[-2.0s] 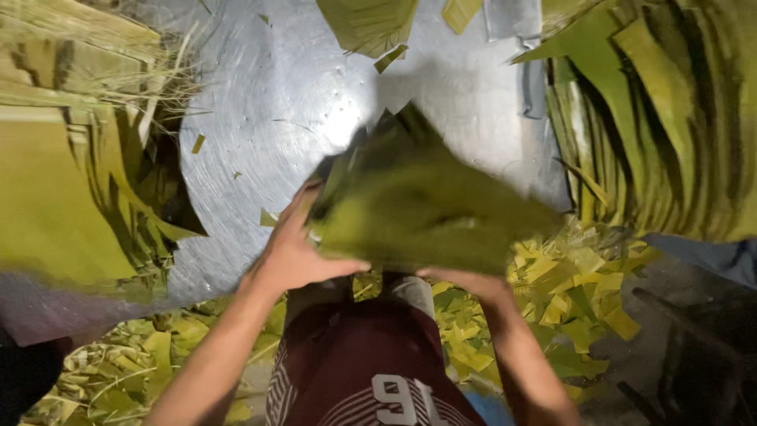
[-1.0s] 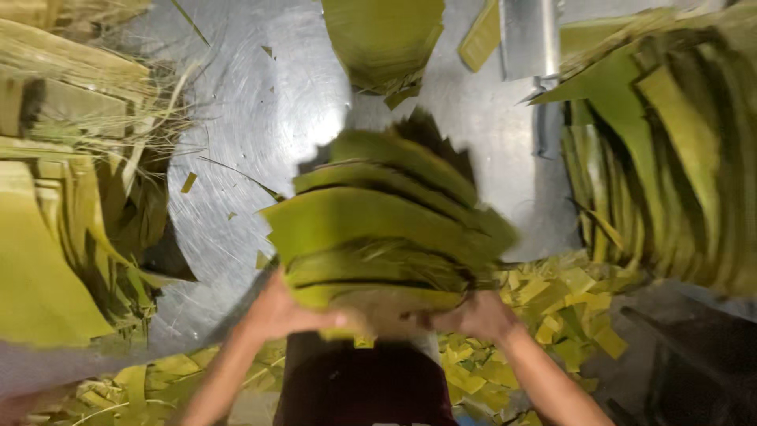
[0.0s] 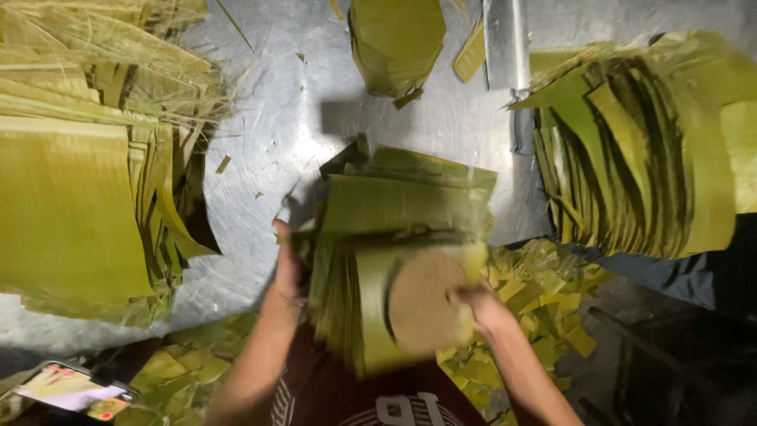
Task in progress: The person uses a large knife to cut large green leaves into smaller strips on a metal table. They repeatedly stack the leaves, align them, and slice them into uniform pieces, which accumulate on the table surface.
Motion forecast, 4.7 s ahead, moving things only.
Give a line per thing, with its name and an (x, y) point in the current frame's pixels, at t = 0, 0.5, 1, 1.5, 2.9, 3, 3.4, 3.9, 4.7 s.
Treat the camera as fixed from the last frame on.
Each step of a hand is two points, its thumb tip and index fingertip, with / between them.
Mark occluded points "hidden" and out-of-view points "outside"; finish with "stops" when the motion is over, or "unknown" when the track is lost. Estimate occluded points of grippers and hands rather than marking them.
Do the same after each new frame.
stack of banana leaf sheets: (396, 254) (418, 216) (403, 275) (391, 285) (398, 271) (412, 289) (395, 263) (405, 210) (388, 198)
round wooden template: (428, 302) (409, 268) hidden hidden hidden hidden hidden (407, 225) (388, 220)
left hand: (316, 228)/(338, 227) (375, 283)/(361, 221) (354, 259)/(353, 218) (332, 262)/(343, 236) (342, 252)/(344, 229) (340, 252)/(343, 231) (342, 234)/(349, 216) (377, 212)/(354, 191) (368, 206)/(357, 151)
right hand: (453, 292)/(448, 266) (432, 274)/(435, 245) (430, 246)/(429, 230) (417, 252)/(420, 240) (424, 246)/(421, 235) (426, 245)/(423, 235) (419, 251)/(419, 232) (396, 263)/(394, 254) (434, 267)/(439, 261)

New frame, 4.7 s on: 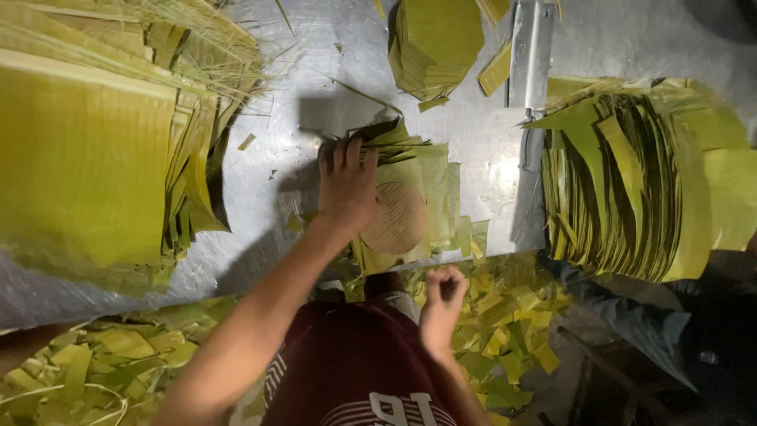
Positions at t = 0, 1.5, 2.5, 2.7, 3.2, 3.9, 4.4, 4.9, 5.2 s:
stack of banana leaf sheets: (396, 195) (378, 189) (394, 180) (394, 183) (391, 183) (392, 174) (396, 191) (387, 197) (391, 188)
round wooden template: (394, 218) (379, 211) (393, 203) (395, 207) (396, 205) (397, 203) (402, 210) (394, 216) (398, 208)
steel cleaver: (531, 65) (533, 109) (452, 184) (455, 180) (450, 157) (438, 144) (446, 207) (481, 225) (475, 237)
bunch of broad leaf offcuts: hidden hidden (437, 194) (437, 194) (437, 194) (437, 194) (437, 194) (455, 190) (468, 185)
left hand: (375, 201)/(370, 143) (389, 211)/(394, 199) (406, 212)/(387, 168) (404, 210)/(387, 169) (406, 212)/(389, 170) (408, 211)/(390, 170) (407, 212)/(389, 176) (400, 208)/(382, 170) (404, 207)/(387, 168)
right hand: (432, 271)/(437, 265) (519, 178)/(511, 180) (422, 260)/(432, 221) (424, 253)/(434, 213) (423, 239)/(432, 199) (412, 236)/(423, 201) (425, 289)/(430, 253) (454, 280)/(469, 244) (448, 302)/(453, 270)

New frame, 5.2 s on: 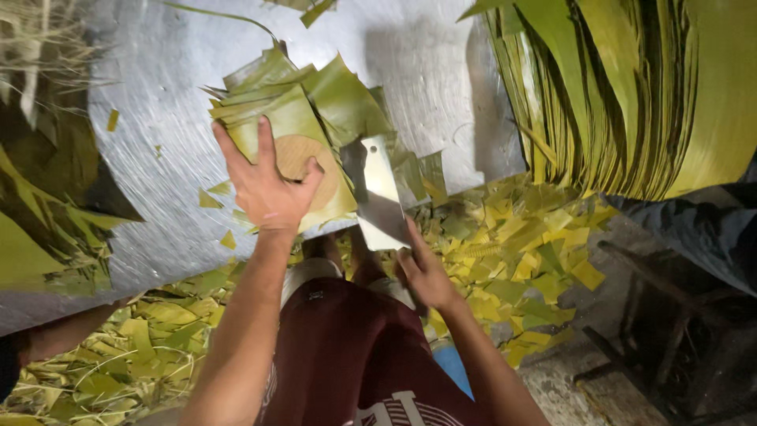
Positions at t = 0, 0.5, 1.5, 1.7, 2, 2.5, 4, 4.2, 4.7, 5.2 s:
stack of banana leaf sheets: (284, 142) (275, 132) (279, 141) (289, 156) (289, 148) (288, 156) (275, 143) (275, 143) (282, 147) (281, 143)
steel cleaver: (378, 193) (310, 98) (349, 170) (348, 161) (351, 176) (439, 201) (306, 117) (301, 110) (373, 207) (423, 149)
bunch of broad leaf offcuts: (357, 112) (357, 112) (357, 112) (357, 112) (357, 112) (357, 112) (357, 112) (357, 112) (357, 112) (437, 141)
left hand: (314, 161)/(265, 118) (315, 162)/(266, 119) (321, 169)/(272, 128) (326, 171)/(274, 129) (322, 169)/(275, 130) (314, 171)/(267, 132) (307, 168)/(259, 130) stops
right hand: (401, 255)/(406, 216) (349, 189)/(344, 140) (371, 236)/(370, 189) (365, 233)/(367, 192) (375, 245)/(375, 211) (430, 266)/(450, 230) (349, 214)/(336, 156) (351, 219)/(334, 160) (396, 287)/(398, 235) (404, 216)/(434, 186)

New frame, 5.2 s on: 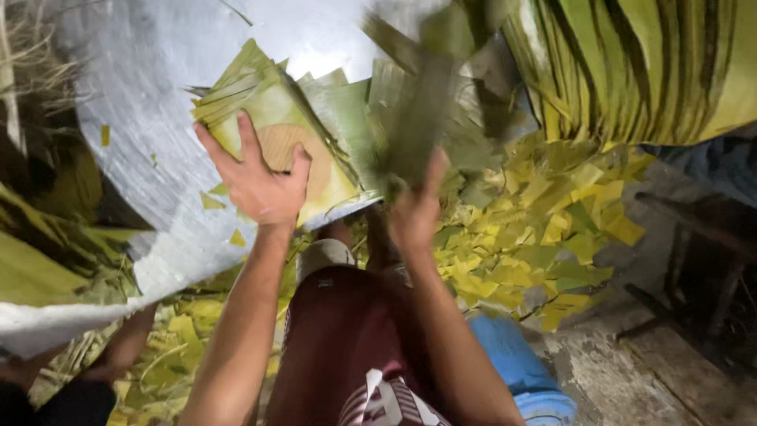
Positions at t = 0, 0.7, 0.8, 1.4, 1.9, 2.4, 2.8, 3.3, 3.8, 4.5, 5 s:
stack of banana leaf sheets: (272, 130) (268, 138) (273, 137) (264, 137) (260, 128) (259, 125) (264, 133) (269, 147) (282, 138) (267, 142) (310, 151)
round wooden template: (287, 154) (286, 158) (287, 159) (281, 156) (278, 152) (281, 149) (283, 155) (283, 164) (283, 158) (276, 154) (325, 167)
steel cleaver: (420, 118) (306, 112) (318, 139) (387, 198) (330, 160) (283, 96) (459, 209) (317, 130) (384, 135) (434, 203) (453, 215)
left hand: (302, 156)/(242, 119) (296, 155)/(240, 124) (294, 155)/(238, 123) (289, 150)/(232, 120) (287, 146)/(225, 116) (289, 150)/(229, 116) (290, 151)/(233, 118) (289, 154)/(235, 120) (285, 151)/(224, 114) (284, 141)/(218, 104) (304, 115)/(233, 55)
right hand: (410, 192)/(435, 156) (359, 216)/(331, 155) (386, 251)/(365, 195) (414, 289)/(413, 230) (377, 244)/(361, 198) (351, 208)/(328, 160) (428, 267)/(461, 226) (364, 225)/(340, 165) (382, 211)/(396, 161) (418, 262)/(439, 241) (459, 264)/(451, 267)

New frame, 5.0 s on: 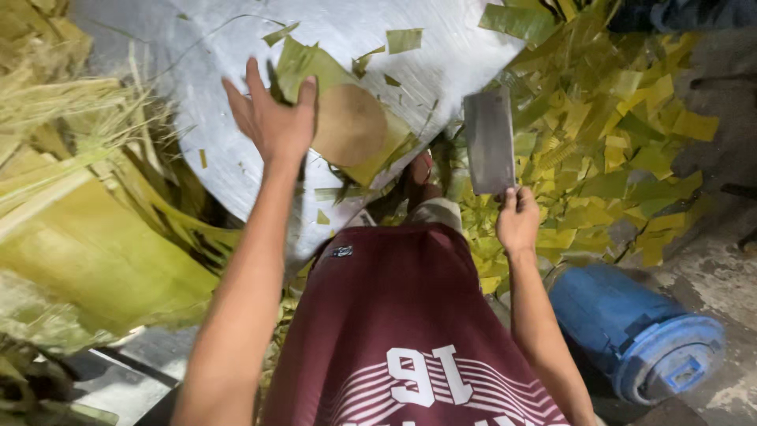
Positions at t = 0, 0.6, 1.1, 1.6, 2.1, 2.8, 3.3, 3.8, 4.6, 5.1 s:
stack of banana leaf sheets: (331, 112) (325, 138) (321, 133) (324, 139) (284, 166) (253, 192) (257, 186) (251, 179) (247, 175) (244, 179)
round wooden template: (348, 123) (347, 156) (334, 157) (329, 159) (270, 185) (276, 172) (278, 172) (273, 166) (268, 169) (266, 173)
steel cleaver: (490, 142) (439, 122) (410, 112) (409, 115) (472, 66) (258, 138) (256, 141) (261, 135) (264, 109) (296, 137)
left hand: (316, 81)/(251, 52) (339, 122)/(363, 96) (314, 148)/(350, 104) (314, 146)/(345, 111) (277, 188)/(253, 146) (281, 192)/(267, 158) (275, 153)/(268, 149) (274, 150)/(265, 149) (274, 154)/(263, 150) (275, 155)/(258, 149)
right hand: (509, 187)/(503, 194) (477, 126)/(487, 127) (453, 109)/(466, 113) (455, 114)/(463, 120) (504, 112)/(507, 108) (315, 170)/(287, 117) (315, 187)/(277, 141) (309, 196)/(284, 148) (318, 165)/(294, 132) (354, 182)/(318, 148)

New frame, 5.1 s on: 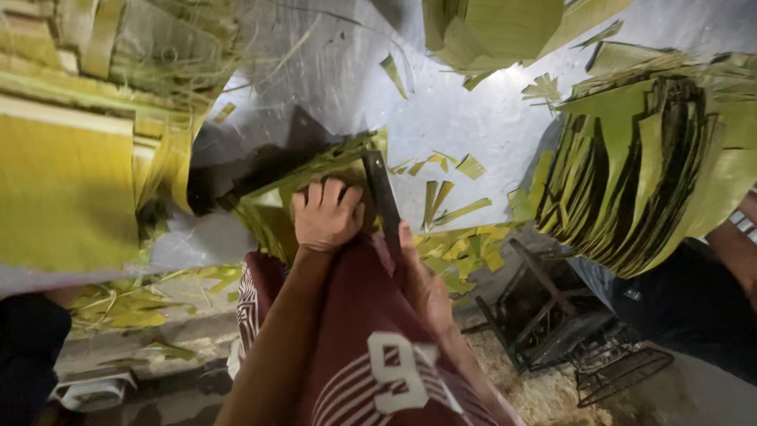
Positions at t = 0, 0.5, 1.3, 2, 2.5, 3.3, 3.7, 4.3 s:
round wooden template: (343, 211) (343, 211) (347, 207) (340, 202) (336, 207) (339, 199) (340, 207) (334, 190)
steel cleaver: (382, 195) (371, 162) (371, 181) (360, 201) (361, 173) (344, 157) (356, 179) (441, 195)
bunch of narrow leaf strips: hidden (403, 167) (403, 167) (403, 167) (403, 167) (403, 167) (403, 167) (506, 199)
left hand: (361, 201)/(357, 189) (355, 202)/(355, 194) (355, 193)/(355, 190) (355, 194)/(352, 187) (344, 196)/(345, 187) (353, 192)/(349, 186) (351, 185)/(350, 181) (345, 186)/(346, 183)
right hand: (407, 270)/(404, 229) (380, 228)/(385, 194) (391, 246)/(400, 215) (376, 239)/(380, 234) (379, 240)/(387, 231) (365, 245)/(374, 228) (368, 239)/(380, 220) (423, 256)/(420, 253)

